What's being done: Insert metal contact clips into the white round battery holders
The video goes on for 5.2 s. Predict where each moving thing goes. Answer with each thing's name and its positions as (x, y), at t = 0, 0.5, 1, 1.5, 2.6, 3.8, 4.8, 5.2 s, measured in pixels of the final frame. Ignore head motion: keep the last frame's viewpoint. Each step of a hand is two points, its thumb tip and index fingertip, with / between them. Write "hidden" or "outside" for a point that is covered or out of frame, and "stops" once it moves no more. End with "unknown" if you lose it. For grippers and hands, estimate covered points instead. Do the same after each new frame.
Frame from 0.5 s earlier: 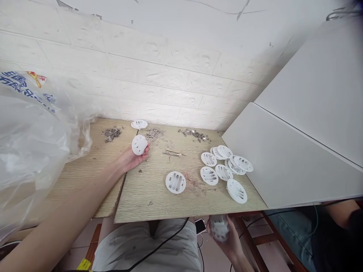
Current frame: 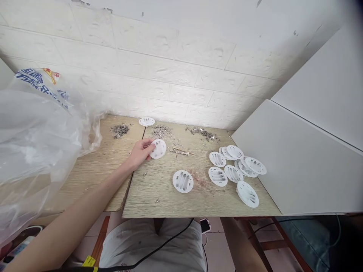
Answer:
small metal contact clip: (145, 174) (145, 174) (145, 174) (142, 176) (158, 149) hidden hidden hidden
left hand: (157, 145)/(159, 144) (156, 143)/(159, 146) (153, 141)/(155, 142) (154, 141)/(155, 141) (157, 144)/(158, 144) (165, 156)/(168, 136) (162, 144)/(168, 145) (161, 144)/(168, 145)

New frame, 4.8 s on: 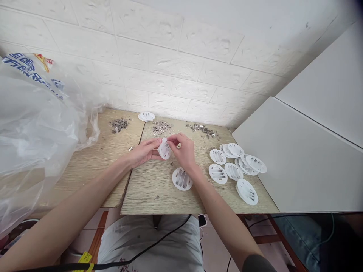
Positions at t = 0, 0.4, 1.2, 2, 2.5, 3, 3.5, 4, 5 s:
white round battery holder: (164, 149) (164, 148) (162, 146) (162, 150) (165, 154) (162, 154) (155, 145) stops
white round battery holder: (218, 156) (218, 156) (218, 156) (218, 156) (218, 156) (218, 156) (217, 155) (214, 152) (217, 166)
left hand: (162, 140)/(169, 141) (162, 139)/(168, 141) (156, 134)/(166, 140) (165, 147)/(159, 147) (164, 143)/(160, 150) (164, 144)/(162, 148) (157, 140)/(154, 146) (157, 139)/(156, 145) (158, 139)/(157, 145)
right hand: (168, 140)/(167, 141) (168, 140)/(168, 143) (168, 140)/(167, 141) (165, 143)/(163, 142) (165, 145)/(164, 144) (164, 142)/(159, 143) (214, 150)/(219, 148) (209, 153)/(209, 147) (207, 169)/(210, 154)

